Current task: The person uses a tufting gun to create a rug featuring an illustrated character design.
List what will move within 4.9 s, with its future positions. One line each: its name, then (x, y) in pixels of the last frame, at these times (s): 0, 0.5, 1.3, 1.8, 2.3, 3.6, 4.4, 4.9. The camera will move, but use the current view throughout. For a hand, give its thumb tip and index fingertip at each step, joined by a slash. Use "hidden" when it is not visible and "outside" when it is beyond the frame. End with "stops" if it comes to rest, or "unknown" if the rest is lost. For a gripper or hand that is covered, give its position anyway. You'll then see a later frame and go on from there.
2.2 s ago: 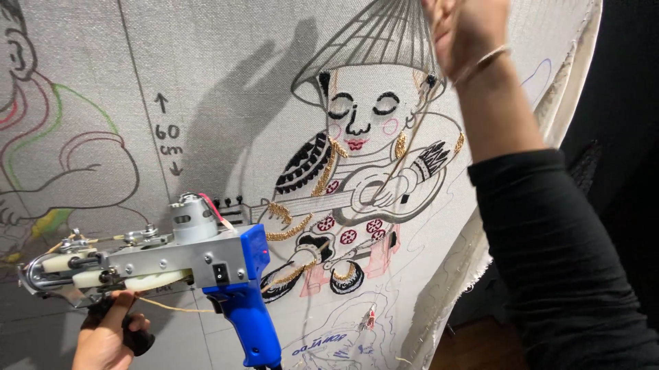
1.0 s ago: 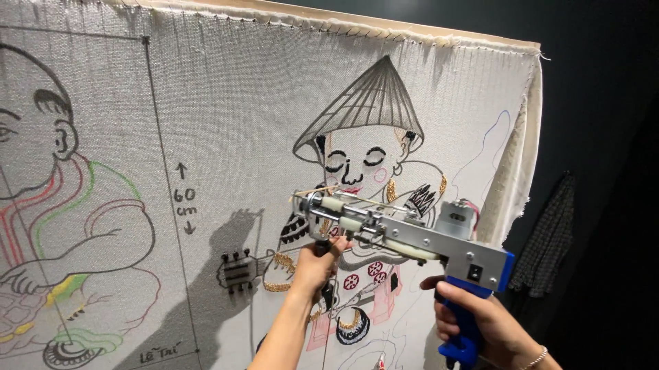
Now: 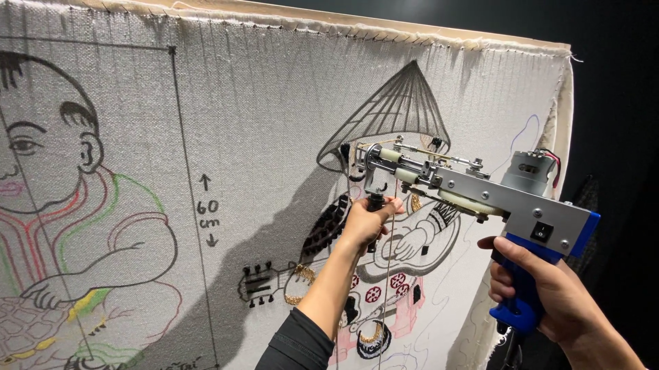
blue and silver tufting gun: (484, 197) (484, 198) (488, 244) (484, 263) (481, 262) (471, 254) (428, 248) (428, 250)
tan yarn strand: (390, 252) (386, 252) (394, 288) (387, 306) (388, 302) (381, 295) (368, 286) (367, 286)
left hand: (398, 204)/(396, 203) (400, 204)/(398, 206) (405, 237)/(404, 248) (409, 255)/(405, 263) (406, 253)/(403, 257) (400, 248)/(398, 252) (380, 237)/(375, 240) (380, 239)/(373, 237)
right hand: (500, 241)/(484, 251) (501, 245)/(488, 253) (503, 291)/(499, 298) (498, 313)/(504, 328) (497, 313)/(504, 333) (483, 303)/(492, 324) (429, 292)/(434, 305) (423, 293)/(436, 312)

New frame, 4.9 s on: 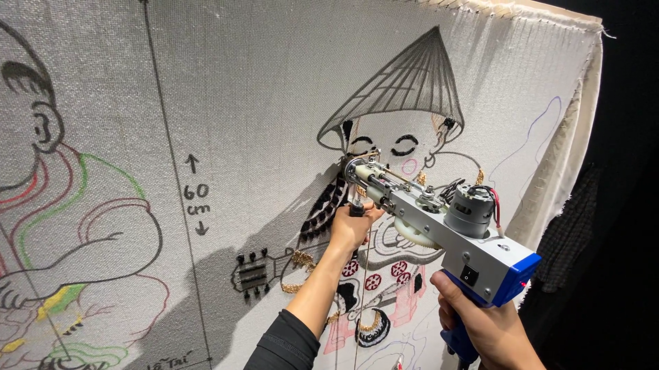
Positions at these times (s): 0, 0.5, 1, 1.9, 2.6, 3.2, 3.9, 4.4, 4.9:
blue and silver tufting gun: (438, 226) (438, 227) (438, 226) (442, 223) (441, 214) (445, 212) (447, 207) (446, 205) (451, 200)
tan yarn strand: (367, 259) (367, 257) (365, 258) (368, 253) (370, 246) (388, 238) (364, 243) (375, 237) (378, 227)
left hand: (383, 211)/(375, 208) (381, 210)/(376, 204) (380, 209)/(373, 200) (385, 200)/(383, 199) (381, 198)/(376, 188) (380, 193)/(380, 186) (377, 189)/(381, 181) (378, 183)/(379, 177) (377, 181)/(374, 174)
right hand: (434, 273)/(445, 293) (433, 278)/(444, 292) (435, 272)/(446, 292) (436, 271)/(446, 287) (438, 269)/(446, 275) (443, 267)/(448, 273) (445, 261)/(452, 271) (444, 257)/(450, 263) (446, 252)/(451, 252)

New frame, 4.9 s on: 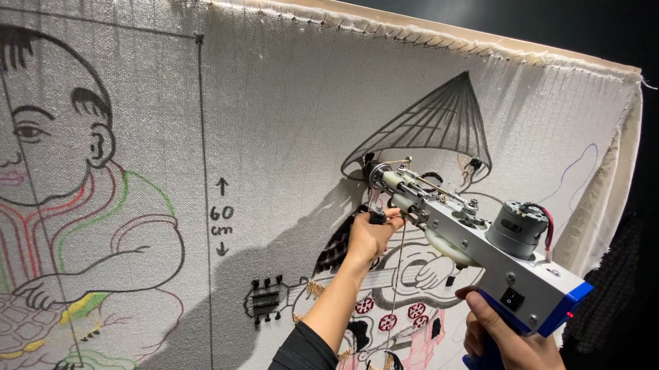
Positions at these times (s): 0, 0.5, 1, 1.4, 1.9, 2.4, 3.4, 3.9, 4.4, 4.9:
blue and silver tufting gun: (476, 245) (477, 242) (479, 238) (482, 234) (481, 228) (487, 229) (524, 266) (508, 281) (493, 284) (492, 276)
tan yarn strand: (401, 265) (401, 262) (405, 261) (408, 257) (408, 254) (410, 254) (416, 287) (407, 310) (395, 313) (391, 306)
left hand: (401, 219)/(398, 211) (403, 219)/(397, 216) (397, 216)/(397, 211) (401, 212)/(398, 209) (400, 204)/(397, 203) (399, 205)/(396, 202) (429, 245)/(429, 243) (417, 271)/(414, 258) (404, 269)/(402, 272) (400, 258)/(398, 257)
right hand: (470, 298)/(475, 298) (473, 294)/(468, 301) (475, 290)/(466, 299) (476, 286)/(469, 292) (477, 275)/(467, 289) (480, 278)/(469, 291) (529, 321)/(509, 318) (515, 338)/(496, 334) (500, 341)/(481, 336) (506, 335)/(488, 325)

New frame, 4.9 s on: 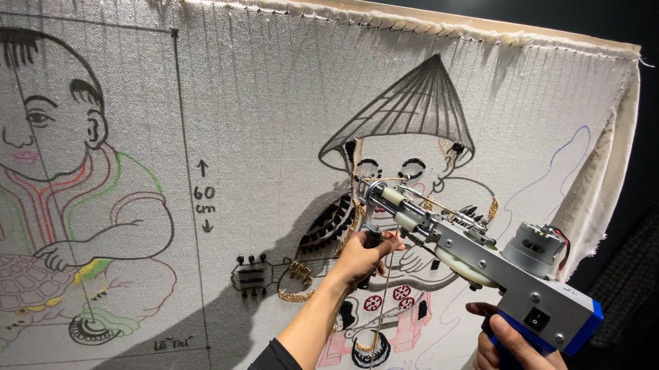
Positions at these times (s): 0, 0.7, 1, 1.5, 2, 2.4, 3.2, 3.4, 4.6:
blue and silver tufting gun: (486, 261) (483, 255) (480, 254) (452, 244) (446, 243) (455, 238) (452, 239) (456, 238) (460, 226)
tan yarn strand: (386, 286) (385, 281) (384, 280) (376, 275) (377, 268) (384, 266) (385, 265) (391, 264) (387, 248)
left hand: (396, 241)/(396, 240) (395, 238)/(395, 240) (397, 237)/(394, 239) (392, 226)/(394, 228) (387, 220)/(363, 221) (390, 216)/(388, 219) (392, 209)/(393, 216) (392, 209)/(395, 212) (392, 197)/(389, 203)
right hand: (496, 317)/(482, 309) (495, 312)/(477, 307) (492, 308)/(477, 304) (449, 300)/(450, 289) (440, 294)/(444, 292) (448, 290)/(445, 298) (441, 290)/(452, 292) (448, 289)/(459, 293) (448, 277)/(457, 276)

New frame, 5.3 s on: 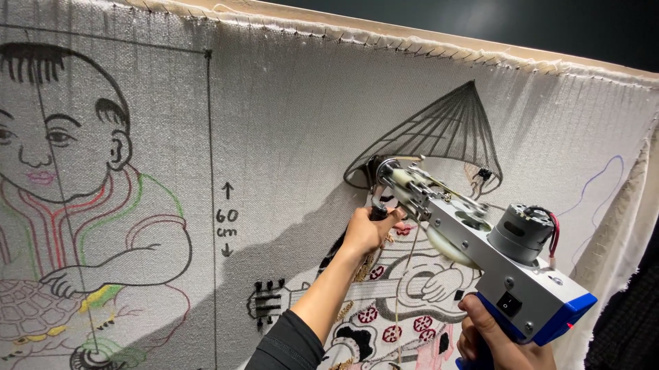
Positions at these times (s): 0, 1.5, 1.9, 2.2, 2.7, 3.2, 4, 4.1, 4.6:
blue and silver tufting gun: (476, 245) hidden hidden hidden (493, 282) (508, 261) (512, 265) stops
tan yarn strand: (406, 267) hidden hidden hidden (403, 303) (405, 291) (405, 296) stops
left hand: (406, 212)/(399, 222) (385, 208)/(367, 199) (357, 191)/(355, 190) (349, 198)/(347, 206) (409, 262)/(405, 247) (413, 245)/(414, 246) (419, 251)/(415, 249) stops

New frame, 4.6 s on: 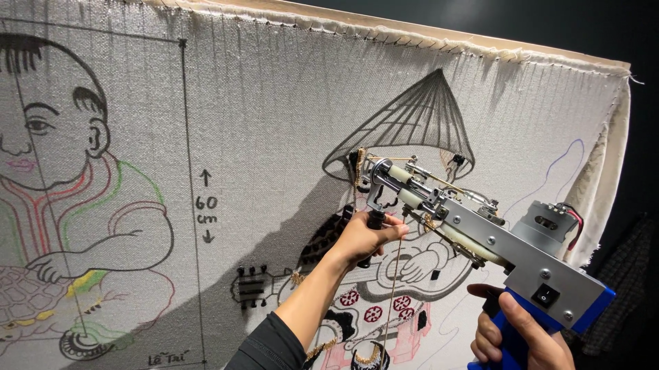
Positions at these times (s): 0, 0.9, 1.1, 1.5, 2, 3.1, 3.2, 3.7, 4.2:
blue and silver tufting gun: (494, 241) (480, 235) (503, 254) (509, 246) (506, 241) (491, 226) (492, 229) (517, 263) (510, 258)
tan yarn strand: (395, 275) (394, 268) (399, 279) (407, 273) (404, 273) (405, 260) (415, 263) (400, 281) (396, 284)
left hand: (405, 230)/(401, 229) (399, 227)/(397, 227) (407, 238)/(404, 238) (409, 234)/(401, 237) (407, 231)/(401, 232) (398, 209)/(387, 221) (400, 211)/(392, 221) (414, 239)/(418, 241) (408, 248)/(407, 244)
right hand: (508, 299)/(477, 289) (484, 293)/(459, 294) (514, 316)/(478, 310) (527, 308)/(486, 303) (520, 301)/(482, 299) (493, 278)/(462, 290) (496, 283)/(457, 292) (525, 338)/(494, 317) (518, 334)/(486, 315)

